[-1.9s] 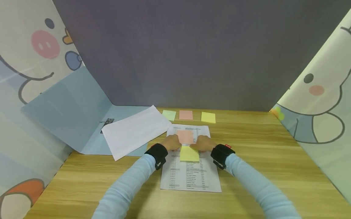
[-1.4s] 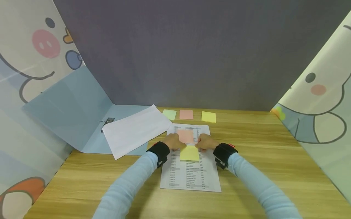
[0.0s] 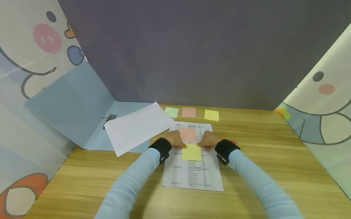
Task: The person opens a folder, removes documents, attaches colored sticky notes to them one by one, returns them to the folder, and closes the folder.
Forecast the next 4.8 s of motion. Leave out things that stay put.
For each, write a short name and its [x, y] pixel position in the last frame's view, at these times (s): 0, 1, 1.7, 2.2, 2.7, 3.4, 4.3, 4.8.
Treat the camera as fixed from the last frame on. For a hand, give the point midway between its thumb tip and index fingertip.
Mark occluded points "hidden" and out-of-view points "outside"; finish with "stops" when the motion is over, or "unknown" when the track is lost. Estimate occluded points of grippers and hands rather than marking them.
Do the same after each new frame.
left hand: [183, 148] [186, 147] [183, 148] [181, 148] [181, 149] [176, 171] [171, 163] [104, 121]
right hand: [201, 146] [203, 146] [197, 146] [200, 146] [202, 146] [223, 150] [213, 157] [213, 157]

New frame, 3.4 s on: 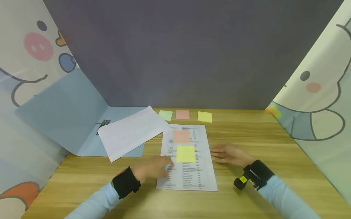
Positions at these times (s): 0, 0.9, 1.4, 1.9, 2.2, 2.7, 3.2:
left hand: [169, 174] [164, 165] [96, 126] [92, 133] [91, 134] [101, 125] unknown
right hand: [217, 150] [206, 158] stops

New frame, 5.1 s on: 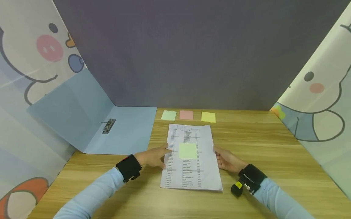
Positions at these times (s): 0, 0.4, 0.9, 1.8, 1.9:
light blue folder: [97, 125] [97, 125] [96, 126] [95, 142] [95, 144]
left hand: [168, 161] [170, 162] [132, 144] [132, 168] [132, 171]

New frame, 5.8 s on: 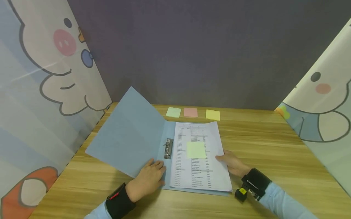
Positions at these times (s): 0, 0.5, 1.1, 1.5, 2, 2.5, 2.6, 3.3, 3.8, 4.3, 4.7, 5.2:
left hand: [163, 181] [138, 175] [144, 162] [161, 150] [166, 144] [166, 141] [165, 142] [167, 147] stops

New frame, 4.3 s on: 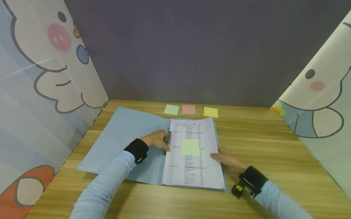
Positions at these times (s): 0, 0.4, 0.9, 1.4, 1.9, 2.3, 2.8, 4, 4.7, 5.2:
left hand: [167, 146] [167, 145] [167, 145] [168, 145] [168, 145] [168, 146] [168, 146] [164, 135] [168, 129] [166, 133]
right hand: [210, 154] [210, 153] [211, 155] [210, 153] [212, 150] [213, 145] [197, 149] [178, 148] stops

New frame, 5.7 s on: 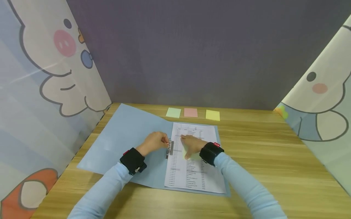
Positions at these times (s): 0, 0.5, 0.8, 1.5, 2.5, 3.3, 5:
left hand: [167, 147] [165, 148] [165, 148] [167, 152] [167, 152] [167, 151] [97, 132]

